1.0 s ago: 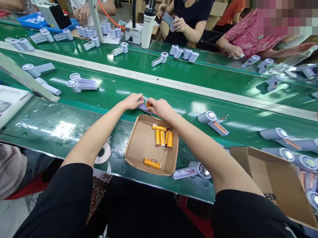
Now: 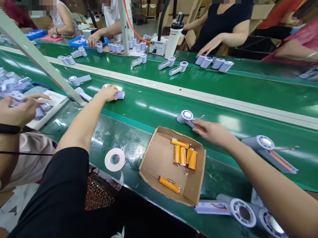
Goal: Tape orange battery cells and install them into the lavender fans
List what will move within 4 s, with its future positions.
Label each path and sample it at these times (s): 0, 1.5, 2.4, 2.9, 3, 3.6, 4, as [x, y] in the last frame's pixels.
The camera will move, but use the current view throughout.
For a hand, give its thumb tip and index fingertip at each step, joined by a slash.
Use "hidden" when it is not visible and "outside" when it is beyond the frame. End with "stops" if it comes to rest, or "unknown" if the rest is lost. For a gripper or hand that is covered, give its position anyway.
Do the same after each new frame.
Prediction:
white tape roll: [115, 159] [111, 168] [138, 203] [138, 207] [138, 205] [140, 196] [143, 201]
orange battery cell: [169, 184] [169, 184] [175, 214] [160, 212] [160, 212] [165, 210] [172, 207]
lavender handheld fan: [189, 120] [237, 184] stops
lavender handheld fan: [116, 96] [98, 136] stops
lavender handheld fan: [111, 89] [104, 121] stops
left hand: [121, 97]/[117, 95] [106, 175]/[116, 173] [125, 206]/[136, 211] [126, 205]/[143, 216] [127, 204]/[143, 215] [128, 197]/[146, 202] [138, 207]/[148, 211]
right hand: [192, 129]/[187, 123] [132, 224]/[134, 216] [169, 235]/[165, 237] [181, 225]/[176, 193] [174, 228]/[165, 189] [154, 221]/[150, 195] [159, 210]/[156, 193]

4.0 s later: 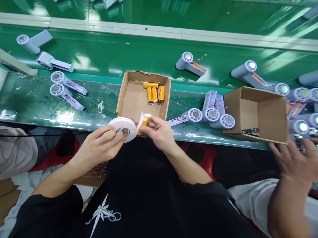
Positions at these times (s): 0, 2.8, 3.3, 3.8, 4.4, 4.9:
white tape roll: [123, 129] [108, 127] [104, 128] [99, 130] [100, 132] [82, 119]
orange battery cell: [144, 123] [161, 52] [172, 55] [186, 59] stops
lavender handheld fan: [65, 95] [150, 64] [150, 69] [178, 52] stops
left hand: [121, 135]/[130, 135] [149, 56]/[149, 56] [156, 59]/[157, 64] [109, 128]/[109, 118] [94, 140]/[103, 135] [88, 127]/[87, 123]
right hand: [135, 128]/[134, 123] [157, 62]/[155, 53] [150, 77]/[152, 73] [181, 91]/[177, 91] [116, 154]/[116, 139] [140, 105]/[136, 104]

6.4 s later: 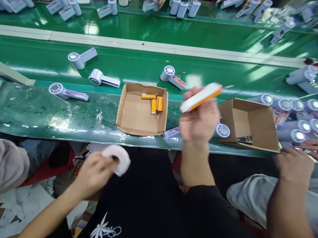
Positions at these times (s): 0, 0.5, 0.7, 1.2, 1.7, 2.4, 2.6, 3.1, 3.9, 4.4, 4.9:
white tape roll: [117, 159] [93, 129] [93, 129] [93, 129] [93, 129] [93, 129] [93, 129] [90, 134] [86, 131] [117, 140] [123, 139]
orange battery cell: [201, 97] [203, 108] [203, 107] [152, 62] [138, 67] hidden hidden hidden [152, 78] stops
orange battery cell: [149, 97] [149, 97] [149, 97] [149, 97] [149, 97] [149, 97] [149, 97] [149, 97] [146, 97] [137, 117] [136, 133]
lavender handheld fan: [103, 79] [107, 77] [114, 66] [130, 72] [133, 74] [133, 71] [134, 68] [136, 73] [144, 75] stops
left hand: [109, 160]/[119, 157] [112, 88]/[111, 78] [114, 75]/[116, 69] [126, 79]/[127, 79] [132, 68]/[132, 70] [137, 66]/[138, 67] [133, 68]/[135, 58] [87, 142]/[92, 138] [89, 139]/[92, 135] [110, 147]/[121, 144] [115, 145]/[128, 145]
right hand: [193, 102]/[179, 90] [204, 109]/[206, 93] [206, 110]/[205, 95] [148, 67]/[148, 58] [137, 74]/[136, 68] [137, 77]/[137, 77] [138, 77]/[138, 77] [136, 80]/[139, 77] [145, 100]/[145, 97] [139, 124]/[137, 116] [140, 147]/[136, 134]

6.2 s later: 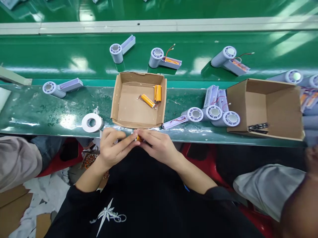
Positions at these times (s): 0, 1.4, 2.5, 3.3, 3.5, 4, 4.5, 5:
white tape roll: [92, 122] [92, 122] [92, 122] [92, 122] [92, 122] [92, 126] [95, 128] [115, 130]
orange battery cell: [138, 138] [160, 45] hidden hidden hidden [197, 56] stops
orange battery cell: [148, 100] [148, 100] [148, 100] [148, 100] [148, 100] [143, 99] [134, 114] [133, 132]
lavender handheld fan: [121, 50] [129, 60] [131, 57] [141, 59] [146, 62] [186, 55] stops
left hand: [137, 142]/[137, 136] [126, 65]/[127, 64] [130, 59]/[131, 49] [140, 69]/[145, 52] [141, 68]/[147, 53] [98, 110]/[98, 110] [98, 137]/[99, 131] [115, 142]/[119, 137]
right hand: [138, 141]/[131, 132] [156, 58]/[152, 37] [139, 61]/[136, 60] [147, 65]/[146, 67] [150, 65]/[148, 64] [143, 101]/[144, 95] [130, 118]/[127, 114] [127, 134]/[123, 125]

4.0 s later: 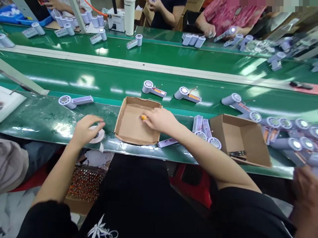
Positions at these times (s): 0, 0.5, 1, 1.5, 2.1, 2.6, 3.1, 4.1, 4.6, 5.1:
white tape roll: [97, 136] [99, 137] [117, 142] [138, 129] [137, 142] [136, 149] [95, 128] stops
orange battery cell: [144, 118] [137, 129] [134, 144] [156, 136] [152, 142] [157, 135] [217, 147] [234, 185] [200, 116] [179, 74]
lavender handheld fan: [170, 141] [170, 141] [170, 141] [170, 141] [170, 141] [170, 141] [170, 141] [187, 159] [188, 132] [160, 83]
left hand: [105, 122]/[104, 121] [99, 146]/[101, 141] [114, 153]/[120, 148] [130, 162]/[128, 165] [125, 148]/[139, 150] [138, 161]/[145, 155] [139, 144]/[148, 143] [179, 169]/[185, 164] [175, 144]/[177, 145] [157, 85]/[158, 86]
right hand: [144, 119]/[145, 114] [134, 132]/[130, 128] [129, 145]/[126, 138] [152, 138]/[149, 122] [147, 145]/[143, 140] [160, 134]/[160, 122] [218, 148]/[226, 139] [230, 194]/[225, 166] unknown

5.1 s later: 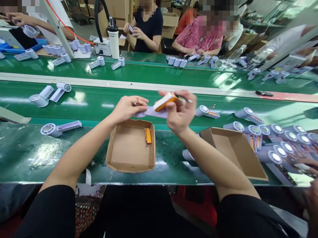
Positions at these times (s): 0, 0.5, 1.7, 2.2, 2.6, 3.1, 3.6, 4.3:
white tape roll: [83, 162] [83, 162] [75, 166] [93, 176] [80, 169] [100, 172] [108, 171] [111, 176]
orange battery cell: [165, 102] [142, 107] [147, 118] stops
orange battery cell: [147, 136] [147, 136] [147, 136] [147, 136] [146, 136] [144, 137] [131, 147] [128, 177]
lavender handheld fan: [149, 111] [135, 110] [141, 121] stops
left hand: [146, 110]/[147, 110] [133, 109]/[132, 109] [92, 154]/[90, 151] [88, 183]/[95, 181] [82, 177]/[87, 171] [98, 179]/[104, 176] [104, 178]/[113, 173] [102, 183]/[118, 176]
right hand: [164, 104]/[163, 97] [140, 107]/[139, 103] [160, 135]/[156, 132] [103, 215]/[107, 213] [140, 146]/[134, 142] [137, 127]/[134, 129] [134, 146]/[128, 147] [129, 174]/[133, 181]

